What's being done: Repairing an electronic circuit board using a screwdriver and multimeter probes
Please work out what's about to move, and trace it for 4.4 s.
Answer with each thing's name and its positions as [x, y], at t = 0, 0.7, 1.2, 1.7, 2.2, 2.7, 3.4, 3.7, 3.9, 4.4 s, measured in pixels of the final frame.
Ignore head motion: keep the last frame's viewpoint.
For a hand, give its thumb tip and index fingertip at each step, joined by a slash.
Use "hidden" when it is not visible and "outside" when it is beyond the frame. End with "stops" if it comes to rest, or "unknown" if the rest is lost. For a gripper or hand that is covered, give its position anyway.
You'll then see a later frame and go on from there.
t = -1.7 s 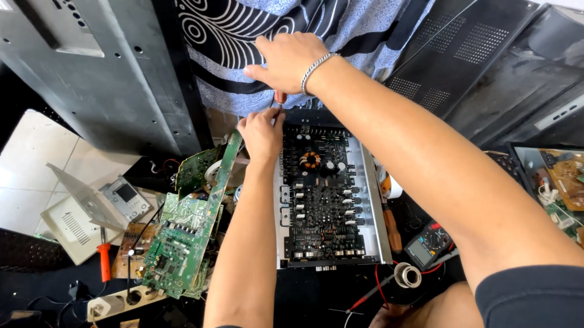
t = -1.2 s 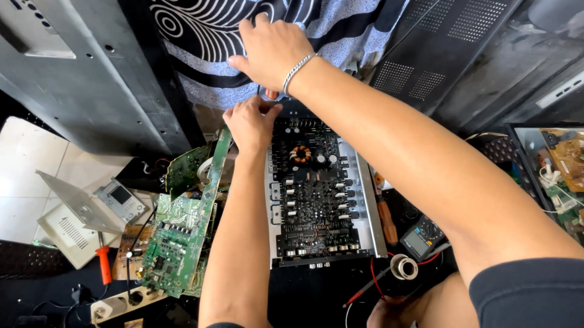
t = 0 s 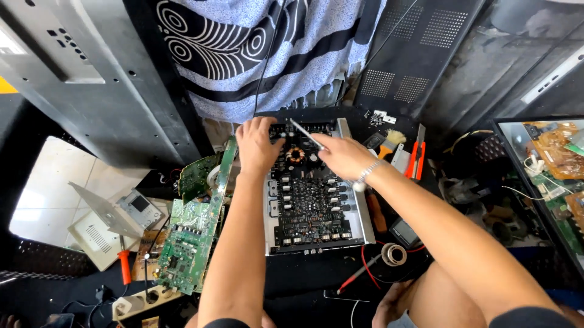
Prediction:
screwdriver with stars-and-stripes handle: [336, 157] [417, 170] [406, 165] [404, 167] [402, 170] [404, 170] [455, 148] [450, 150] [419, 155] [347, 193]
left hand: [280, 142]/[273, 126] [265, 136]/[260, 134] [259, 130]/[254, 130] [265, 131]/[259, 130] [264, 131]/[259, 127] [267, 134]/[261, 129] [360, 118]/[361, 117] [365, 109]/[356, 108] [346, 116]/[340, 115] [289, 146]/[291, 144]
right hand: [324, 155]/[314, 141] [401, 159]/[387, 133] [396, 154]/[381, 130] [395, 158]/[377, 137] [392, 162]/[374, 142] [396, 163]/[377, 143] [451, 130]/[448, 110] [447, 134]/[445, 113] [412, 161]/[409, 130] [343, 201]/[328, 173]

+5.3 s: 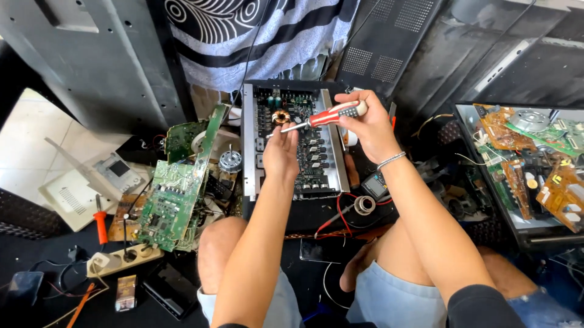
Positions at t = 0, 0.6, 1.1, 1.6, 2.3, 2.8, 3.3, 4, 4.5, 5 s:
screwdriver with stars-and-stripes handle: [323, 118] [301, 120] [300, 119] [293, 113] [256, 112] [270, 111] [263, 111] [260, 107] [262, 109] [276, 110]
left hand: [275, 132]/[281, 129] [287, 131]/[294, 131] [288, 130]/[296, 131] [284, 127]/[295, 128] [245, 146]/[249, 158] [265, 136]/[258, 127] [274, 134]/[262, 136] [264, 133]/[253, 133] [255, 151]/[253, 139] [249, 150]/[249, 138]
right hand: [340, 118]/[349, 97] [307, 114]/[307, 95] [304, 114]/[303, 95] [295, 108]/[291, 91] [246, 95]/[255, 87] [261, 103]/[257, 86] [256, 101]/[250, 80] [252, 112]/[256, 92] [255, 123]/[259, 122] [267, 124]/[270, 120]

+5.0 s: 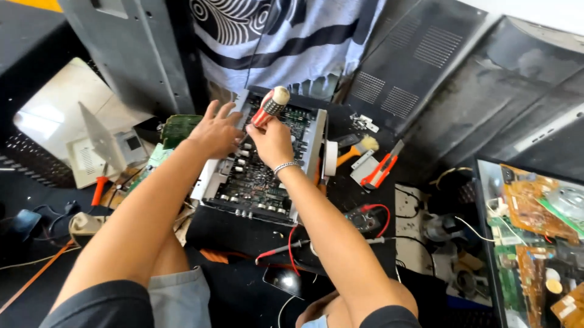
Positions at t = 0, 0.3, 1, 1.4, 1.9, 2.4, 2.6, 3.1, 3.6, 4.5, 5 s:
screwdriver with stars-and-stripes handle: [263, 116] [309, 99] [442, 136] [468, 149] [371, 107] [241, 105] [218, 116] [213, 129] [212, 131] hidden hidden
left hand: [237, 151]/[241, 139] [233, 152]/[232, 142] [319, 116]/[316, 111] [347, 112]/[345, 108] [323, 126]/[330, 105] [243, 133]/[243, 129] [234, 146]/[231, 142] [237, 157]/[226, 157] [236, 156]/[227, 157] [226, 160]/[223, 157] [189, 138]/[202, 155]
right hand: [249, 128]/[256, 124] [287, 111]/[292, 107] [412, 122]/[420, 123] [440, 133]/[446, 137] [337, 109]/[343, 107] [237, 102]/[258, 72] [214, 112]/[228, 64] [210, 128]/[214, 95] [211, 129]/[217, 97] [172, 112]/[207, 109] [181, 111]/[212, 119]

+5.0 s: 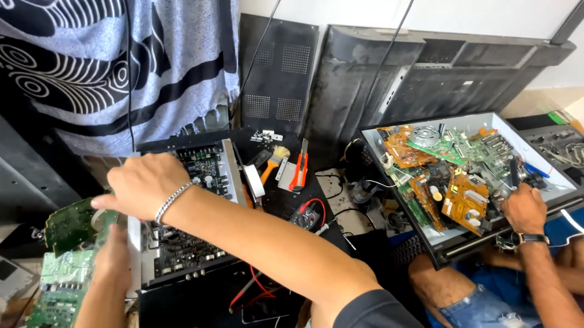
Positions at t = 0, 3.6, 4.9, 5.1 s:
screwdriver with stars-and-stripes handle: hidden [103, 221] [311, 112] [303, 113]
left hand: [105, 224]/[128, 233] [123, 243]/[110, 232] [137, 235]/[136, 241] [138, 235]/[135, 242]
right hand: [94, 203]/[131, 194] [117, 230]/[119, 236] [279, 131]/[281, 139] [275, 133]/[276, 141]

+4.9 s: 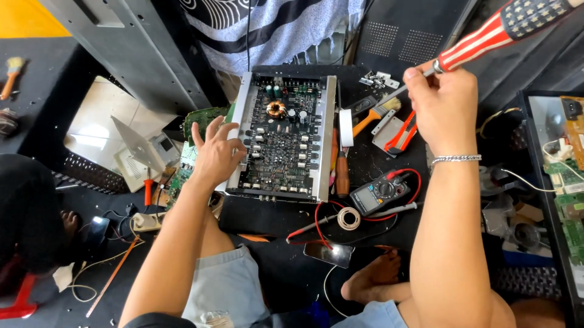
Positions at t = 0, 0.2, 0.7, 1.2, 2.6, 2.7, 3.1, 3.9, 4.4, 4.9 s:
screwdriver with stars-and-stripes handle: [470, 47] [457, 48] [444, 51] [444, 54] [539, 54] [504, 52] [293, 88] [281, 106] [219, 87] [187, 78]
left hand: [242, 150]/[241, 155] [244, 150]/[241, 155] [245, 156]/[244, 150] [248, 156]/[244, 148] [368, 67]/[360, 64] [365, 68]/[367, 68] [271, 130]/[271, 130] [278, 128]/[273, 109] [236, 107]/[225, 93] [201, 75]/[208, 82]
right hand: [410, 70]/[409, 82] [403, 72]/[400, 84] [394, 77]/[392, 83] [397, 79]/[396, 83] [464, 79]/[457, 85] [438, 78]/[433, 84] [263, 117]/[276, 104] [250, 67]/[272, 13] [520, 48]/[528, 4] unknown

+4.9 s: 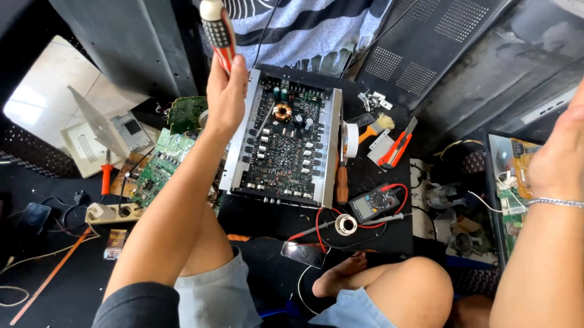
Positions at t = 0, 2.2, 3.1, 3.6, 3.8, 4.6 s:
screwdriver with stars-and-stripes handle: [224, 56] [325, 106] [326, 117] [319, 123] [312, 122] [338, 128]
left hand: [243, 57]/[245, 65] [322, 117]/[324, 113] [297, 115]/[301, 109] [290, 117]/[290, 114] [285, 122]/[284, 116] [309, 135]/[315, 117]

